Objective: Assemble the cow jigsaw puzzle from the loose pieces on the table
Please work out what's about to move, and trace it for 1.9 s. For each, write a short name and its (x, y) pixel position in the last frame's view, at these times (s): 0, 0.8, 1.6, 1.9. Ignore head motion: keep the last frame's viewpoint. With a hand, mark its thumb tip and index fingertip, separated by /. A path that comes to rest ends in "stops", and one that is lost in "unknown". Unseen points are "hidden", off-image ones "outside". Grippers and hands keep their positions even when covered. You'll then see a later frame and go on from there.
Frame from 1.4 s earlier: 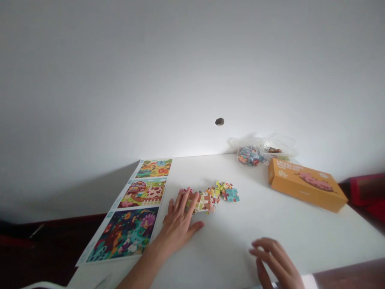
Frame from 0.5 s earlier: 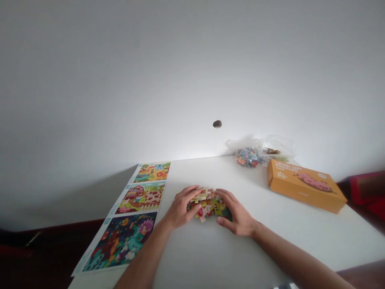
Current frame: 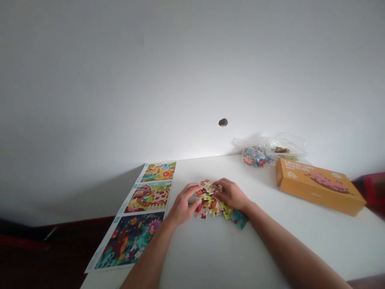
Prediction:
pile of loose jigsaw pieces: (212, 202) (211, 201) (208, 190) (209, 189)
pink cow face jigsaw piece: (200, 210) (196, 234) stops
left hand: (199, 200)/(204, 189) (205, 214)/(207, 194) (197, 206)/(203, 189) (198, 210)/(204, 190)
right hand: (215, 195)/(212, 186) (222, 217)/(214, 189) (218, 200)/(215, 180) (231, 227)/(216, 190)

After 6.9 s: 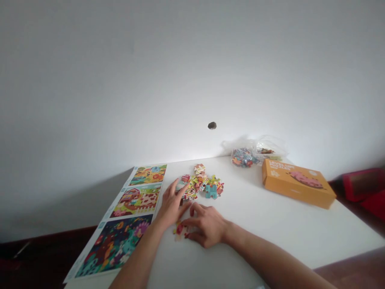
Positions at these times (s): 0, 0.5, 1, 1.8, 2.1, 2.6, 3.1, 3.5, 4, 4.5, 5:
pink cow face jigsaw piece: (182, 230) (187, 228) (187, 228) (197, 218) (198, 219) (199, 216) (198, 211) (198, 211) (198, 211) (198, 212) (198, 221)
teal jigsaw piece: (211, 191) (211, 186) (208, 176) stops
left hand: (190, 201)/(190, 185) (174, 200)/(178, 184) (184, 206)/(188, 202) (194, 221)/(194, 210) (195, 223)/(197, 209) (194, 218)/(198, 207) (191, 210)/(195, 207) (191, 210)/(194, 208) (192, 210)/(195, 209) (192, 211)/(194, 210) (193, 219)/(195, 216)
right hand: (189, 244)/(183, 227) (212, 195)/(214, 195) (214, 190)/(213, 189) (205, 211)/(204, 208) (205, 211)/(204, 207) (206, 211)/(203, 207) (205, 209)/(202, 206) (205, 208)/(204, 204) (206, 207)/(205, 205) (206, 208)/(205, 206) (206, 214)/(206, 213)

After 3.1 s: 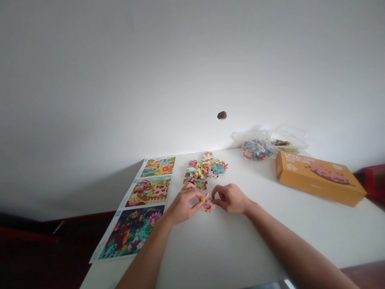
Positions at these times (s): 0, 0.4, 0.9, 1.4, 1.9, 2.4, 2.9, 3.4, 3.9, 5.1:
pink cow face jigsaw piece: (208, 203) (208, 203) (208, 203) (208, 204) (208, 212) stops
left hand: (201, 202)/(205, 199) (201, 202)/(204, 200) (202, 202)/(205, 201) (202, 203)/(204, 202) (203, 210)/(205, 208) (202, 209)/(205, 204) (189, 190)/(194, 190) (198, 195)/(202, 191) (192, 188)/(194, 178) (190, 185)/(191, 178)
right hand: (215, 202)/(212, 198) (215, 200)/(214, 196) (216, 199)/(214, 197) (216, 200)/(214, 198) (216, 206)/(216, 204) (215, 206)/(215, 204) (220, 187)/(216, 186) (215, 198)/(207, 186) (215, 198)/(208, 187) unknown

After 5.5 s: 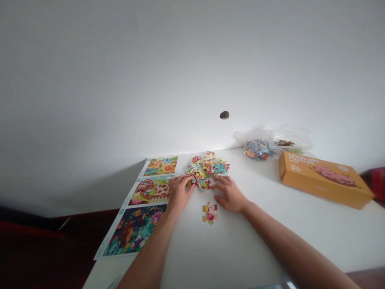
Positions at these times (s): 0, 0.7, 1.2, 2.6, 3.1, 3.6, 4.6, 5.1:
teal jigsaw piece: (220, 169) (220, 168) (208, 184) (196, 180) (197, 178) (195, 178) hidden hidden
left hand: (192, 184)/(194, 180) (198, 190)/(201, 178) (198, 188)/(202, 180) (190, 184)/(199, 177) (200, 187)/(207, 178) (203, 189)/(205, 178) (202, 186)/(203, 179) (202, 189)/(206, 177)
right hand: (217, 198)/(210, 188) (225, 179)/(222, 168) (219, 186)/(213, 178) (227, 179)/(219, 171) (220, 188)/(209, 177) (216, 187)/(213, 174) (216, 180)/(213, 177) (217, 184)/(213, 173)

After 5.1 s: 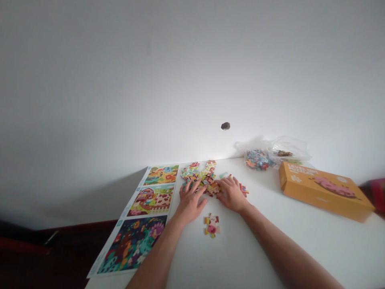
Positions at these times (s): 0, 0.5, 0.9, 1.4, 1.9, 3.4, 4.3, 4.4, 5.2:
cow-spotted jigsaw piece: hidden (209, 190) (211, 189) (213, 189) (217, 189) (221, 182) (228, 183) (229, 182) (219, 190)
left hand: (203, 199)/(208, 186) (203, 197)/(205, 187) (201, 196)/(203, 189) (193, 190)/(196, 184) (198, 194)/(202, 191) (206, 203)/(210, 196) (203, 205)/(209, 194) (202, 204)/(208, 192) (201, 199)/(206, 183)
right hand: (218, 194)/(214, 182) (216, 196)/(216, 194) (218, 195)/(216, 190) (218, 192)/(217, 188) (227, 185)/(225, 180) (222, 184)/(219, 182) (227, 188)/(227, 174) (227, 187)/(228, 173) (218, 197)/(217, 183)

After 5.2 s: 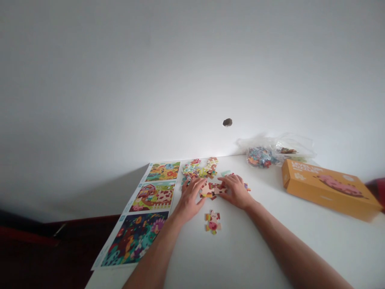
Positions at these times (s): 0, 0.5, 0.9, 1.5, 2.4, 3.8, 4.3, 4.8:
cow-spotted jigsaw piece: (220, 187) (221, 184) (225, 180) (218, 190) (215, 188) (231, 179) stops
cow-spotted jigsaw piece with yellow edge: (205, 190) (201, 187) (201, 186) (202, 189) (197, 188) (207, 193) stops
left hand: (202, 195)/(207, 180) (199, 191)/(203, 179) (200, 192)/(204, 183) (199, 193)/(203, 193) (197, 191)/(199, 185) (204, 198)/(210, 194) (201, 197)/(207, 191) (204, 198)/(211, 197)
right hand: (219, 194)/(218, 180) (222, 191)/(220, 178) (225, 185)/(224, 176) (215, 193)/(216, 185) (216, 197)/(215, 191) (232, 179)/(232, 176) (231, 186)/(229, 173) (231, 186)/(229, 172)

